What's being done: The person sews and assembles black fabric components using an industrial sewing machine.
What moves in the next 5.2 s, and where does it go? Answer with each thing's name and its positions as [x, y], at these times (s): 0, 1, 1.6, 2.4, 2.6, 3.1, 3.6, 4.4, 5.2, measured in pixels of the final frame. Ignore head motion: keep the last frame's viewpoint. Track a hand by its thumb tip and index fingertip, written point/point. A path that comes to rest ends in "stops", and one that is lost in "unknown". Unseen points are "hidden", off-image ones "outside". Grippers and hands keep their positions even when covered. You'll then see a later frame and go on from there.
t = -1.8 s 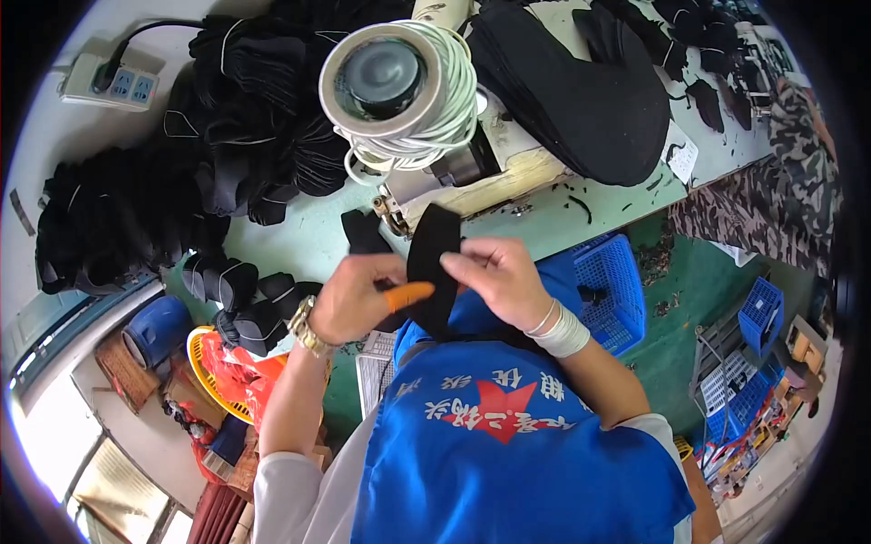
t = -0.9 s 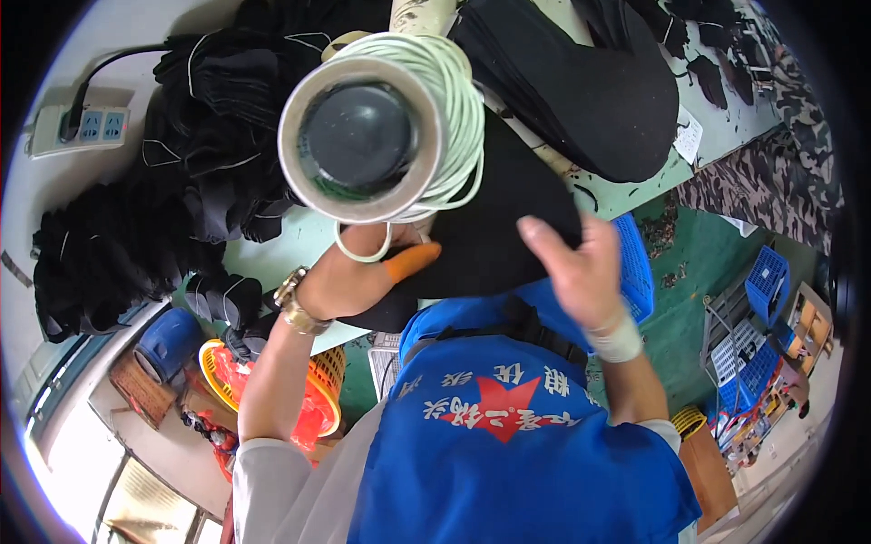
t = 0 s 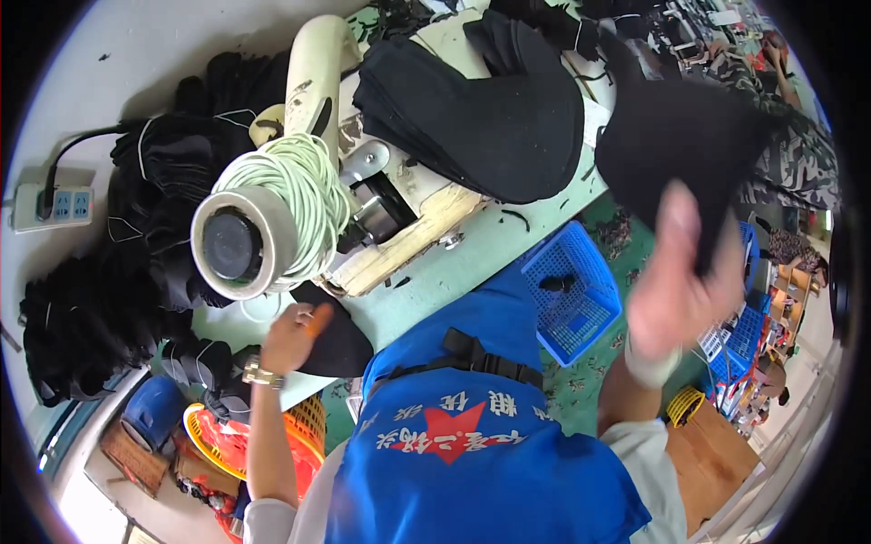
black V-shaped fabric piece: [674, 150] [508, 130] stops
black V-shaped fabric piece: [338, 343] [324, 336] [336, 381] [333, 297] [360, 294] [407, 234] [494, 282] [446, 359] [349, 362]
left hand: [326, 315]/[311, 317] [305, 333]/[284, 339] [356, 379]/[352, 373] [323, 271]/[327, 249] [364, 260]/[350, 240] [347, 250]/[350, 260] [399, 345]/[417, 284] [430, 301]/[454, 278] [373, 255]/[368, 283]
right hand: [680, 203]/[685, 151] [406, 344]/[409, 324] [372, 383]/[370, 344] [393, 261]/[388, 276] [371, 288]/[363, 289] [444, 213]/[447, 206] [509, 326]/[499, 300] [510, 398]/[482, 375] [365, 404]/[366, 406]

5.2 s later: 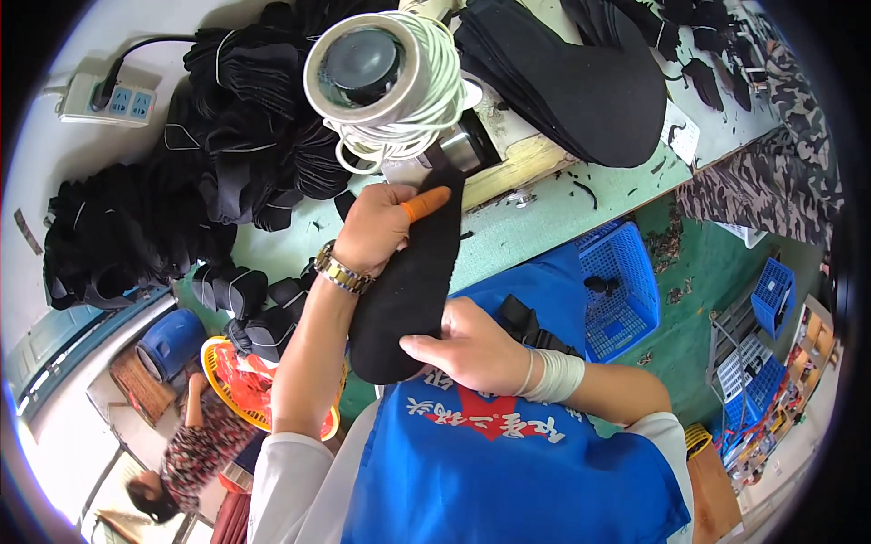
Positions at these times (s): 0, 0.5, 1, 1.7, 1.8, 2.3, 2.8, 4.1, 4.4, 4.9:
black V-shaped fabric piece: [408, 286] [412, 241] [598, 91] stops
black V-shaped fabric piece: hidden hidden [390, 282] [463, 312] [449, 307] [415, 299] [422, 301] [397, 233] [472, 231] [514, 171]
left hand: [443, 194]/[432, 223] [445, 178]/[445, 154] [407, 268]/[381, 253] [442, 336]/[441, 311] [445, 335]/[438, 295] [391, 279]/[377, 274] [400, 271]/[411, 261] [390, 185]/[394, 179] [419, 233]/[400, 224] [411, 200]/[402, 215]
right hand: [408, 345]/[408, 349] [393, 295]/[417, 321] [721, 115]/[709, 63] [457, 341]/[448, 277] [465, 320]/[475, 301] [454, 336]/[445, 309] [460, 286]/[435, 269] [449, 211]/[416, 208] [514, 201]/[510, 200] [512, 128]/[513, 123]

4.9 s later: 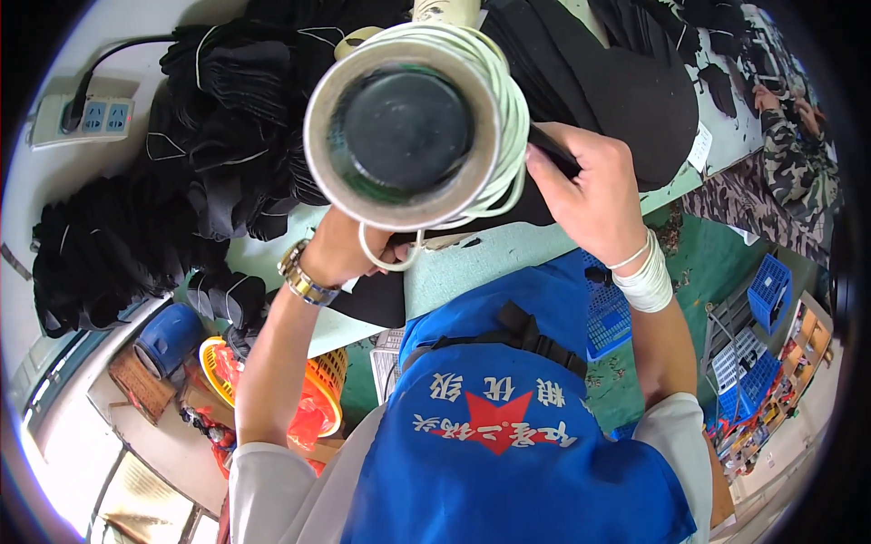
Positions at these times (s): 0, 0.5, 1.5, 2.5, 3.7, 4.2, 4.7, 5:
black V-shaped fabric piece: [531, 190] [734, 252] [624, 104] stops
black V-shaped fabric piece: [374, 299] [374, 299] [451, 265] [362, 292] [527, 184] [569, 258] [536, 336] [552, 352]
left hand: [416, 213]/[406, 229] [364, 229]/[376, 249] [463, 325]/[448, 303] [373, 257]/[370, 257] [408, 218]/[423, 180] [421, 190]/[417, 227] [505, 195]/[620, 235] [574, 230]/[655, 254]
right hand: [531, 143]/[531, 136] [752, 307]/[773, 254] [486, 270]/[482, 279] [440, 255]/[447, 267] [532, 151]/[541, 156] [590, 300]/[584, 280] [553, 413]/[547, 384] [567, 420]/[572, 395]

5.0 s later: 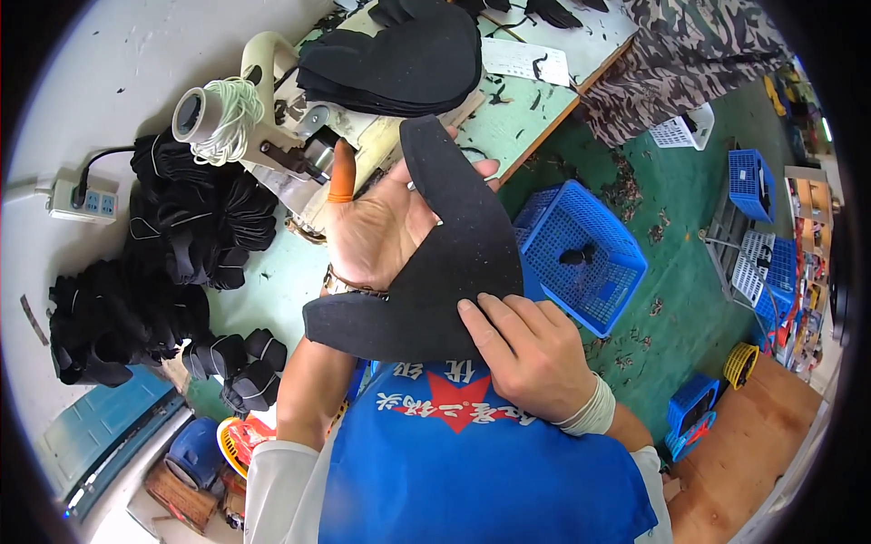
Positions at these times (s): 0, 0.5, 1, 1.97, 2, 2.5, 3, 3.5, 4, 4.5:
black V-shaped fabric piece: [452, 279] [576, 205] hidden hidden hidden hidden hidden hidden hidden hidden
stack of black fabric pieces: [401, 68] [401, 68] [460, 111] [531, 312] [535, 310] [657, 316] [668, 276] [666, 256] [683, 272] [613, 354]
thin white elastic band: hidden hidden hidden hidden hidden hidden hidden [679, 312] [685, 333] [609, 260]
left hand: [347, 141]/[456, 130] [420, 86]/[386, 68] [478, 123]/[439, 104] [502, 252]/[505, 247] [507, 253]/[510, 246] [619, 308]/[634, 282] [662, 247]/[648, 212] [671, 325]/[672, 318] [689, 340]/[669, 338] [626, 214]/[623, 236]
right hand: [501, 342]/[474, 302] [616, 212]/[600, 199] [480, 158]/[463, 138] [536, 318]/[507, 299] [539, 317]/[512, 296] [637, 342]/[639, 301] [657, 277]/[668, 245] [652, 267]/[658, 236] [666, 289]/[675, 255] [648, 373]/[672, 338]

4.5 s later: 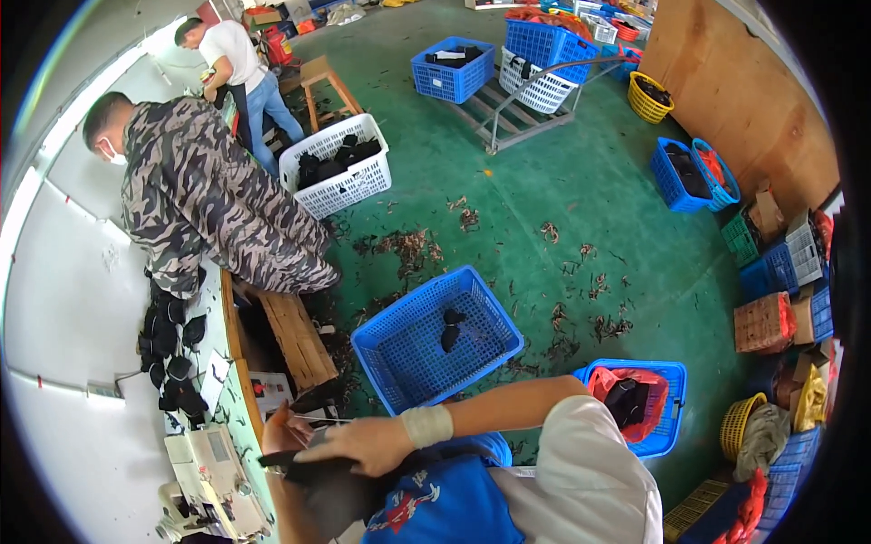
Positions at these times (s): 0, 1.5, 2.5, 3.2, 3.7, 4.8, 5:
stack of black fabric pieces: [333, 483] [326, 446] [388, 462] [337, 440] [458, 371] [406, 364] [406, 364]
thin white elastic band: [313, 422] [323, 448] [333, 429] [327, 437] [463, 352] hidden hidden
left hand: [284, 395]/[290, 410] [247, 442]/[259, 419] [370, 448]/[368, 444] [287, 432]/[313, 441] [379, 440]/[376, 439] outside outside
right hand: [361, 467]/[309, 449] [398, 428]/[415, 420] [325, 420]/[337, 414] [359, 475]/[353, 422] [447, 364]/[445, 363] [460, 387]/[461, 390] [394, 427]/[399, 426]

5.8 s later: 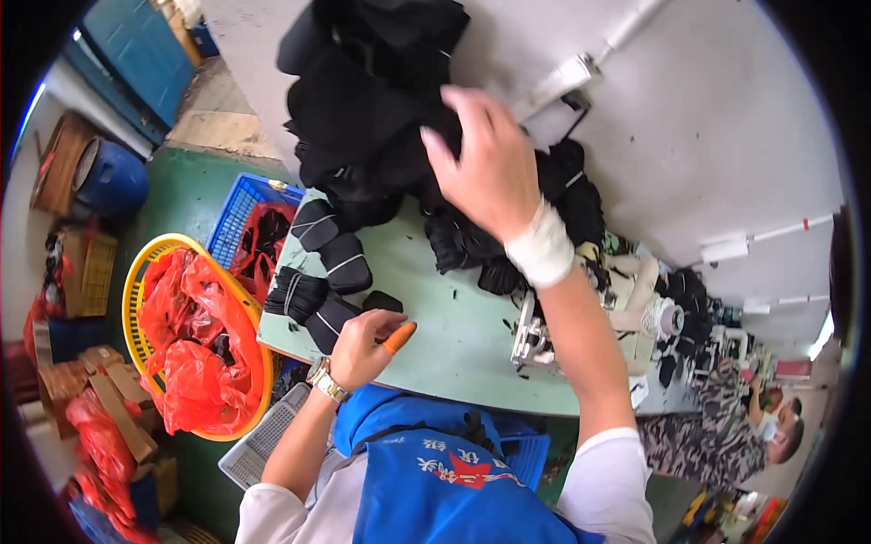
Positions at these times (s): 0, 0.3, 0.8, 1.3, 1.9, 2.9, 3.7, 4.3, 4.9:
bundle of black fabric pieces: [367, 41] [360, 28] outside [470, 411] [447, 385] [504, 413] [484, 431] [475, 390] [447, 342]
thin white elastic band: hidden hidden hidden hidden hidden [535, 435] [525, 478] [503, 395] hidden
left hand: [413, 332]/[403, 321] [394, 339]/[383, 323] [323, 190]/[383, 190] [532, 385]/[530, 399] [469, 385]/[459, 361] [498, 421]/[508, 401] [481, 447]/[517, 448] [461, 420]/[471, 392] [437, 338]/[423, 314]
right hand: [438, 132]/[460, 97] [370, 20]/outside unknown

